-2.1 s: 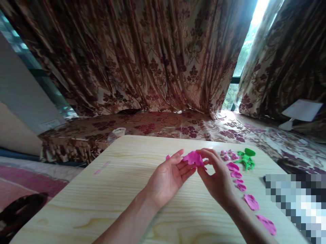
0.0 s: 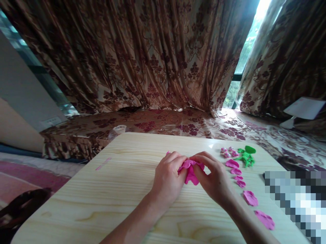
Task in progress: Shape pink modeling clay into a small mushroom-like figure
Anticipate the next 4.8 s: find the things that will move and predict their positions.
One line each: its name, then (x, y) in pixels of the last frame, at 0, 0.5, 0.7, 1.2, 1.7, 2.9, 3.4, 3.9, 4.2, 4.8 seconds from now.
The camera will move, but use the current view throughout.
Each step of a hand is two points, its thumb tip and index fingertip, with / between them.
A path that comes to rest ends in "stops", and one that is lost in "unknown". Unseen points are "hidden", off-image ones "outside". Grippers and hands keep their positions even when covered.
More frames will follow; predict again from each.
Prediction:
pink clay mushroom cap: (192, 170) (192, 169) (195, 174) outside hidden hidden hidden hidden hidden hidden
left hand: (187, 165)/(190, 164) (187, 167)/(190, 162) (189, 172)/(190, 170) outside/(199, 234) unknown
right hand: (196, 165)/(189, 163) (198, 166)/(190, 161) (199, 172)/(192, 165) outside/(204, 240) unknown

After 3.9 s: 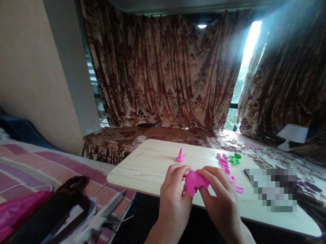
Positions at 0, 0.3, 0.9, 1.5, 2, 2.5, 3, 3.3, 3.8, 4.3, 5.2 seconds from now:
pink clay mushroom cap: (195, 182) (193, 183) (192, 180) (193, 182) (194, 184) (194, 183) (194, 184) (195, 182) (195, 183) (195, 173) (189, 185)
left hand: (188, 180)/(191, 170) (187, 182)/(191, 173) (185, 182)/(190, 173) (186, 181)/(192, 174) (187, 180)/(195, 175) (186, 181)/(189, 172) (186, 180)/(192, 175) (188, 178)/(193, 172) (189, 178)/(195, 174) (187, 177)/(196, 180) (183, 181)/(190, 175)
right hand: (203, 181)/(197, 172) (204, 182)/(198, 174) (202, 181)/(197, 176) (200, 182)/(195, 173) (201, 181)/(193, 172) (198, 182)/(192, 177) (199, 180)/(193, 176) (200, 177)/(193, 177) (199, 178)/(195, 178) (202, 174)/(198, 169) (199, 184)/(195, 165)

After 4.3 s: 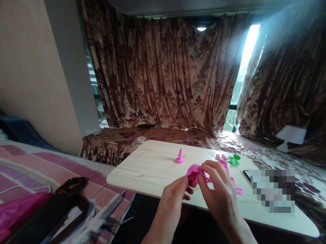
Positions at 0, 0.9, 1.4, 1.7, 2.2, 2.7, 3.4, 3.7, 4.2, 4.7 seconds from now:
pink clay mushroom cap: (195, 174) (189, 186) (186, 183) (188, 195) (191, 196) (192, 195) (190, 195) (189, 191) (187, 188) (190, 186)
left hand: (186, 178)/(195, 181) (183, 182)/(190, 176) (184, 185)/(189, 178) (182, 188)/(186, 184) (188, 191)/(188, 182) (192, 193)/(189, 183) (194, 195)/(193, 199) (190, 193)/(191, 196) (185, 184)/(188, 185) (186, 184)/(192, 185)
right hand: (202, 174)/(197, 170) (199, 184)/(194, 166) (197, 186)/(192, 166) (199, 191)/(192, 197) (201, 196)/(191, 167) (200, 193)/(192, 167) (195, 178)/(191, 168) (195, 173)/(189, 165) (195, 183)/(190, 166) (199, 180)/(195, 165)

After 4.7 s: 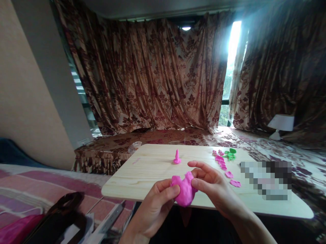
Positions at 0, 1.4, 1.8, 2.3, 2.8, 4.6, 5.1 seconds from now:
pink clay mushroom cap: (184, 189) (185, 184) (188, 185) (189, 185) (183, 182) (176, 142) (176, 150)
left hand: (180, 187)/(186, 187) (176, 179)/(181, 173) (178, 178)/(181, 173) (181, 183)/(182, 181) (181, 183)/(185, 179) (173, 135)/(174, 136) unknown
right hand: (192, 181)/(188, 166) (193, 172)/(191, 186) (193, 172)/(191, 181) (193, 172)/(189, 178) (188, 179)/(181, 173) unknown

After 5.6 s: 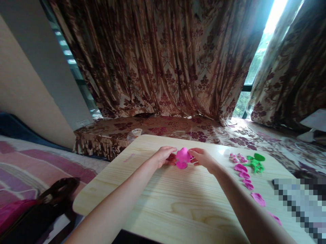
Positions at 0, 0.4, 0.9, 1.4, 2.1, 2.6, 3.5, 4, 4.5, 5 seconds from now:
pink clay mushroom cap: (183, 155) (181, 156) (183, 159) (184, 159) (185, 150) (193, 134) hidden hidden hidden hidden
pink clay mushroom stem: (182, 165) (182, 165) (182, 167) (182, 166) (183, 160) (192, 154) (195, 179) hidden hidden hidden
right hand: (187, 152)/(187, 151) (186, 154)/(186, 153) (185, 170)/(188, 165) (182, 169)/(187, 166) (183, 162)/(186, 159) (196, 166)/(195, 151) unknown

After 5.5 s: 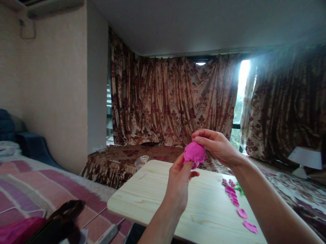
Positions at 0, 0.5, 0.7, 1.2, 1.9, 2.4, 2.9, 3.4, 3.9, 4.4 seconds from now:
pink clay mushroom cap: (195, 152) (192, 152) (192, 152) (192, 152) (193, 153) (189, 148) (192, 144) (189, 141) (189, 142) (185, 143)
pink clay mushroom stem: (196, 165) (195, 165) (194, 165) (193, 166) (194, 166) (190, 160) (190, 156) (190, 153) (191, 154) (187, 156)
left hand: (195, 158)/(194, 151) (193, 157)/(193, 152) (194, 158)/(193, 153) (192, 159)/(192, 155) (192, 159)/(191, 163) (187, 153)/(190, 155) (185, 154)/(187, 152) (187, 154)/(185, 150) (187, 154)/(186, 150) (183, 156)/(183, 153)
right hand: (195, 139)/(192, 137) (195, 138)/(191, 139) (199, 131)/(192, 136) (194, 134)/(188, 138) (191, 137)/(186, 137) (197, 155)/(198, 134) (196, 152)/(194, 135) (197, 149)/(193, 145) (197, 139)/(190, 135) (203, 142)/(200, 129)

